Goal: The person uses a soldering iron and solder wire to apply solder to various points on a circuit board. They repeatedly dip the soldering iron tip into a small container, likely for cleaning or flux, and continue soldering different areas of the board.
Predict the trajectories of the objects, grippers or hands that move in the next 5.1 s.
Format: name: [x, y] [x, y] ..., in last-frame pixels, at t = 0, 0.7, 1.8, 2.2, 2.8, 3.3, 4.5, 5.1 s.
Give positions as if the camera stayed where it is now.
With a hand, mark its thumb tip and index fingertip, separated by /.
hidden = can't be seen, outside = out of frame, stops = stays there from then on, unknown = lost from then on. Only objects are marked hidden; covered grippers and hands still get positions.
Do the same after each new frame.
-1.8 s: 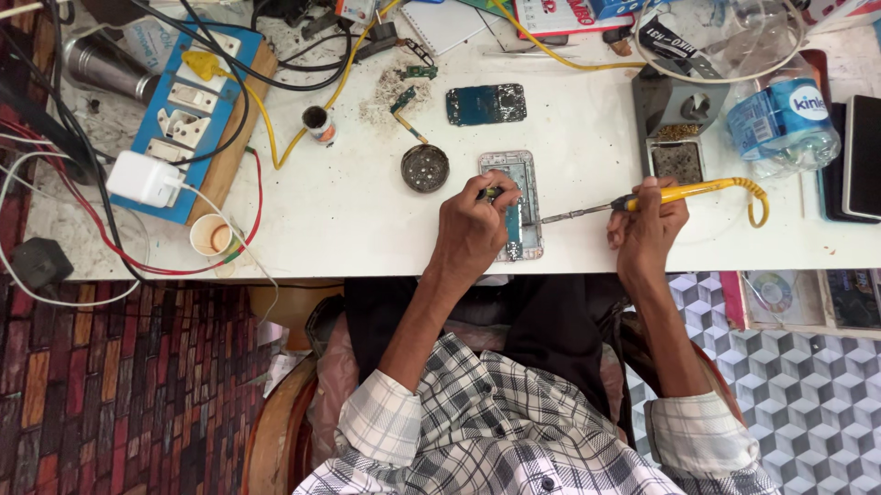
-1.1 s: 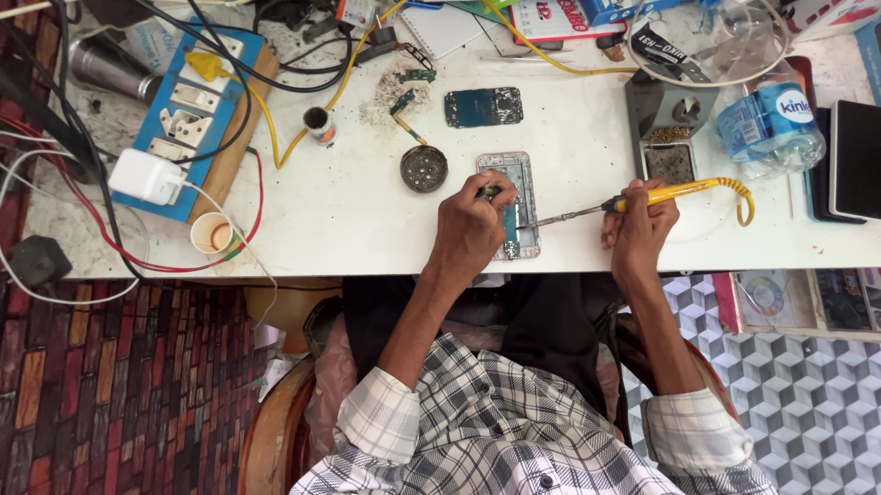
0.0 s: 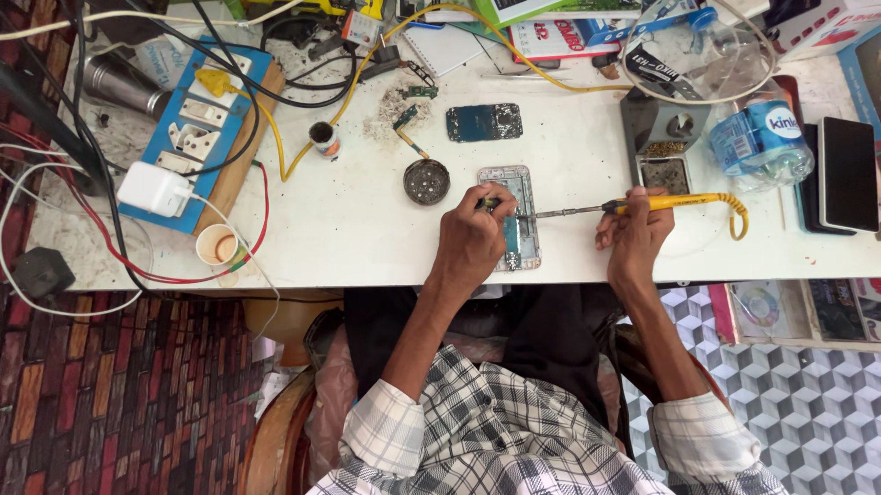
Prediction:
left hand: [498, 203]/[483, 188] [496, 207]/[491, 213] [498, 198]/[486, 190] [505, 196]/[487, 185] [499, 198]/[484, 188] [505, 196]/[487, 187] [503, 205]/[497, 206] [502, 204]/[488, 195]

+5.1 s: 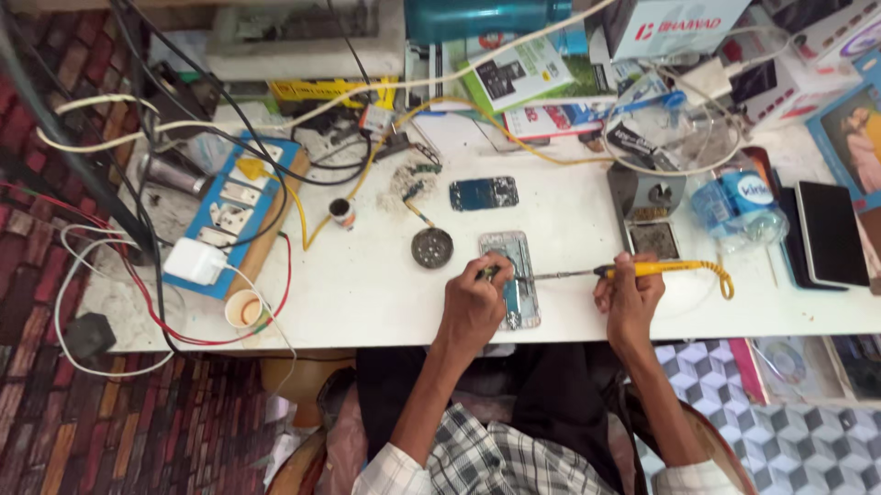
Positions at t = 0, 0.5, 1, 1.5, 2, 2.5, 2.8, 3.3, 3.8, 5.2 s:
yellow soldering iron: [614, 272] [617, 270] [615, 276] [617, 275] [621, 271] [631, 269] [638, 269] [630, 270] [623, 276] [618, 276]
small black and green screwdriver: [489, 272] [490, 273] [472, 258] [476, 260] [474, 260] [475, 264] [483, 263] [476, 263] [478, 264] [469, 262]
left hand: [499, 269]/[485, 262] [504, 275]/[500, 282] [490, 259]/[477, 240] [492, 262]/[478, 244] [487, 261]/[472, 240] [486, 263]/[488, 280] [493, 264]/[492, 260] [485, 269]/[481, 262] [490, 265]/[487, 260] [482, 264]/[467, 244]
right hand: [625, 254]/[623, 268] [627, 254]/[627, 266] [625, 258]/[626, 272] [626, 259]/[626, 272] [634, 255]/[628, 265] [656, 258]/[638, 260] [669, 263]/[645, 260] [645, 260]/[636, 261] [641, 261]/[633, 268] [637, 261]/[626, 273]

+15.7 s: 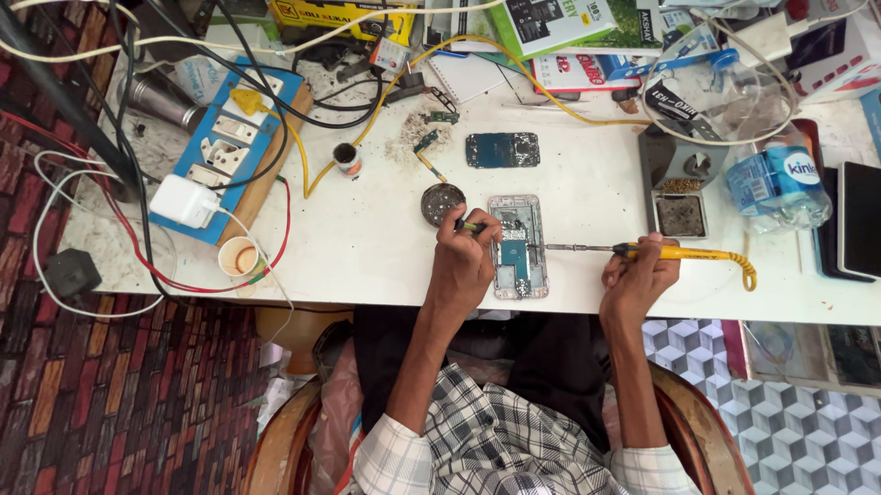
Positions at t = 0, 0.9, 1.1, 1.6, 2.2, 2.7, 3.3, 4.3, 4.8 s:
yellow soldering iron: [633, 250] [630, 249] [630, 248] [629, 250] [629, 249] [633, 248] [630, 250] [637, 255] [659, 253]
right hand: [656, 231]/[642, 249] [654, 231]/[638, 248] [653, 232]/[637, 251] [651, 231]/[638, 249] [651, 231]/[639, 247] [655, 231]/[640, 247] [651, 231]/[640, 249] [659, 235]/[646, 249] [691, 236]/[662, 268]

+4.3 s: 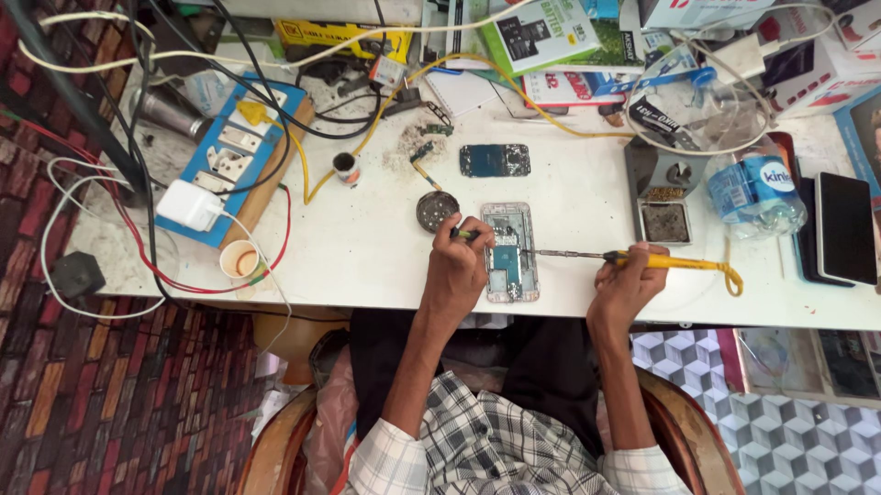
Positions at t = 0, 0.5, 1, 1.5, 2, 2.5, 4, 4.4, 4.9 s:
yellow soldering iron: [624, 258] [645, 257] [659, 279] [636, 261] [626, 269] [619, 270] [620, 271] [631, 277] [646, 266]
left hand: [475, 238]/[461, 216] [482, 236]/[466, 222] [479, 237]/[463, 219] [479, 239]/[461, 216] [474, 236]/[458, 212] [476, 232]/[456, 212] [479, 235]/[459, 214] [481, 241]/[474, 230] [478, 240]/[471, 222]
right hand: [644, 240]/[632, 253] [674, 240]/[648, 272] [681, 262]/[659, 276] [657, 250]/[642, 257] [651, 260]/[637, 269] [644, 261]/[629, 267] [642, 259]/[627, 269] [651, 263]/[640, 269] [660, 259]/[649, 262]

